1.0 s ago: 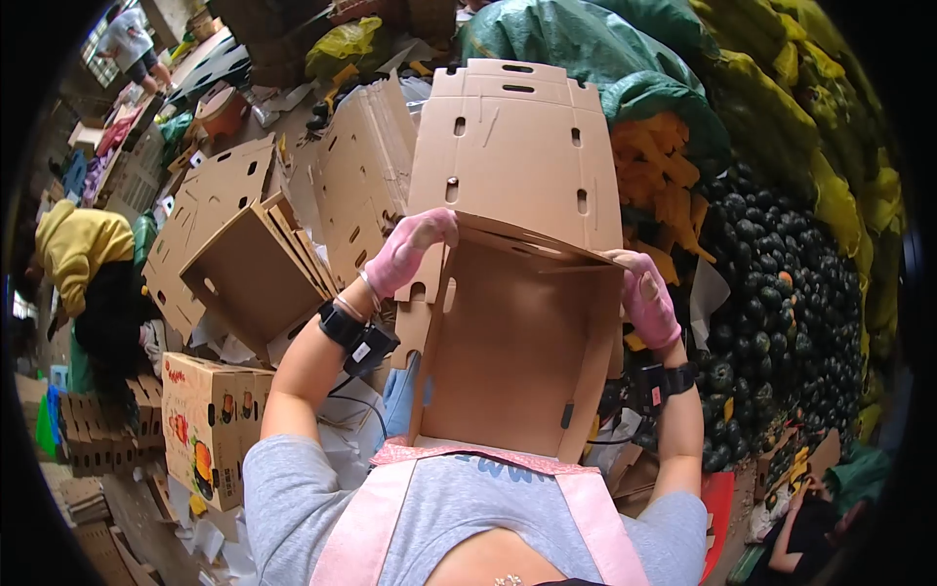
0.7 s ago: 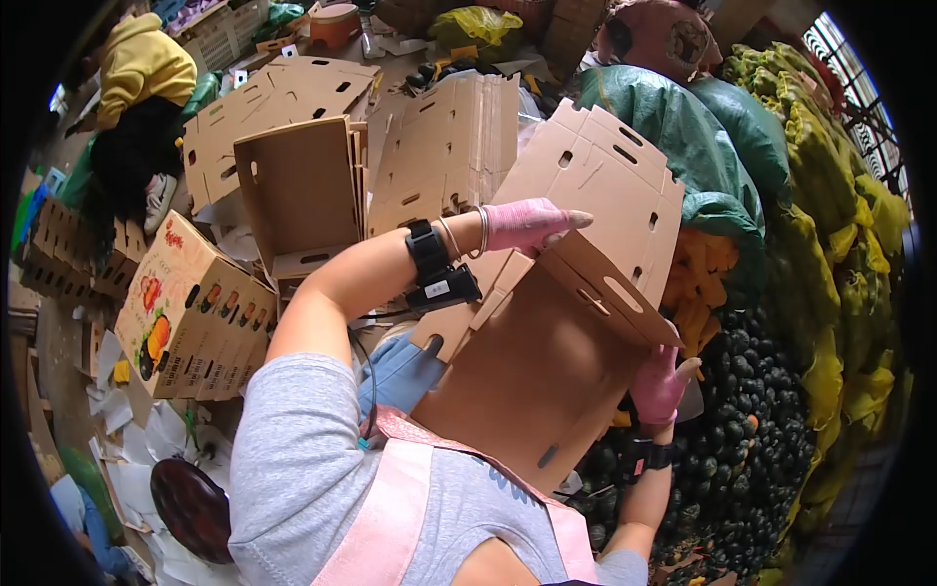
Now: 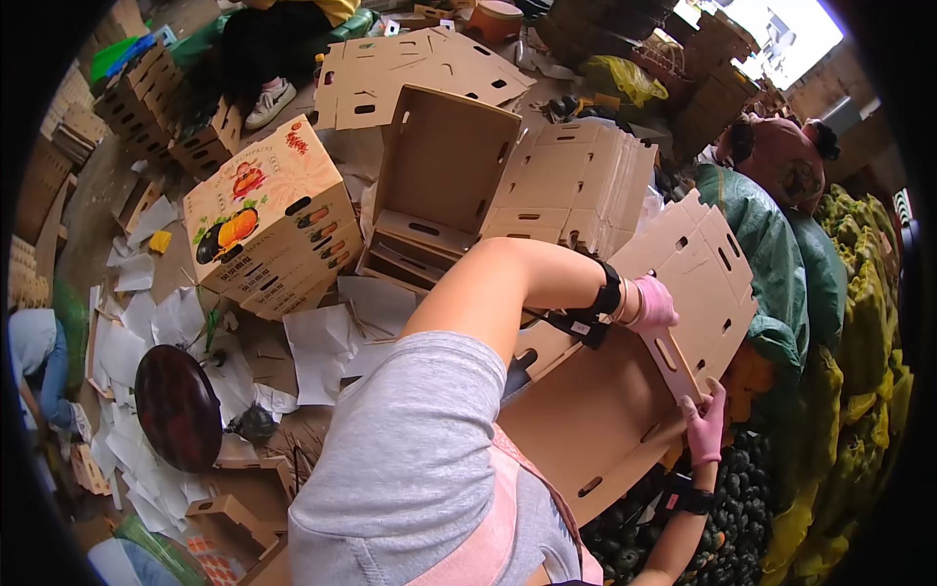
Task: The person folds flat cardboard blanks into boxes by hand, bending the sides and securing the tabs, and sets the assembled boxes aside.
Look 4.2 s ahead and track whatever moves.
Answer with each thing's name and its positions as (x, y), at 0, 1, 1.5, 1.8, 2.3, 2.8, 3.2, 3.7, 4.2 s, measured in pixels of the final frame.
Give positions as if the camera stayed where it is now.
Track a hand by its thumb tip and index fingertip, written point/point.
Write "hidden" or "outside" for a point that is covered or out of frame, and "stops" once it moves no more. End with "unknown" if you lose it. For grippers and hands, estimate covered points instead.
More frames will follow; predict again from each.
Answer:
folded brown cardboard box: (597, 410) (407, 259) (411, 267) (410, 261) (414, 271) (419, 273) (457, 307) stops
slotted brown cardboard box blank: (695, 286) (695, 286) (695, 286) (695, 286) (695, 286) (695, 286) (695, 286) (695, 286) (633, 299)
left hand: (640, 316)/(653, 317) (421, 211)/(439, 170) (410, 182)/(417, 175) (423, 178)/(429, 172) (423, 198)/(427, 194) (417, 192)/(428, 188) (489, 243)/(505, 239) (380, 355)/(386, 331) (550, 230)/(549, 207)
right hand: (682, 405)/(703, 381) (457, 335)/(459, 329) (468, 352)/(472, 344) (449, 361)/(454, 350) (453, 343)/(454, 335) (556, 392)/(562, 368) (590, 437)/(625, 423) (579, 433)/(613, 398) (636, 402)/(653, 394)

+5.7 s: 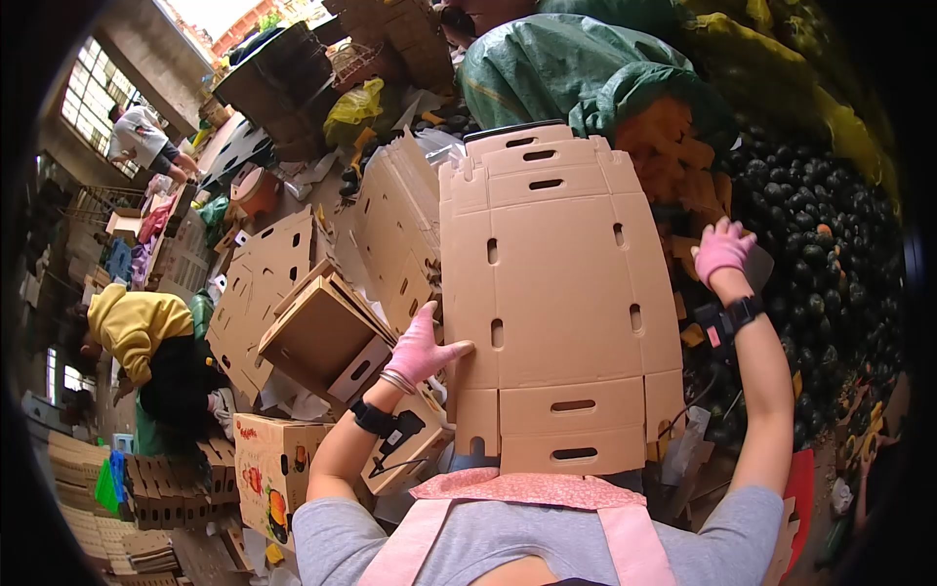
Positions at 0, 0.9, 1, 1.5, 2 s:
slotted brown cardboard box blank: (559, 293) (550, 280) (549, 280) (558, 280) (568, 368)
left hand: (468, 345)/(440, 311) (474, 273)/(461, 253) (466, 275)/(441, 245) (417, 338)/(428, 310) (474, 502)/(513, 464)
right hand: (680, 247)/(695, 229) (658, 296)/(663, 284) (668, 298)/(667, 279) (696, 333)/(698, 310) (635, 504)/(632, 473)

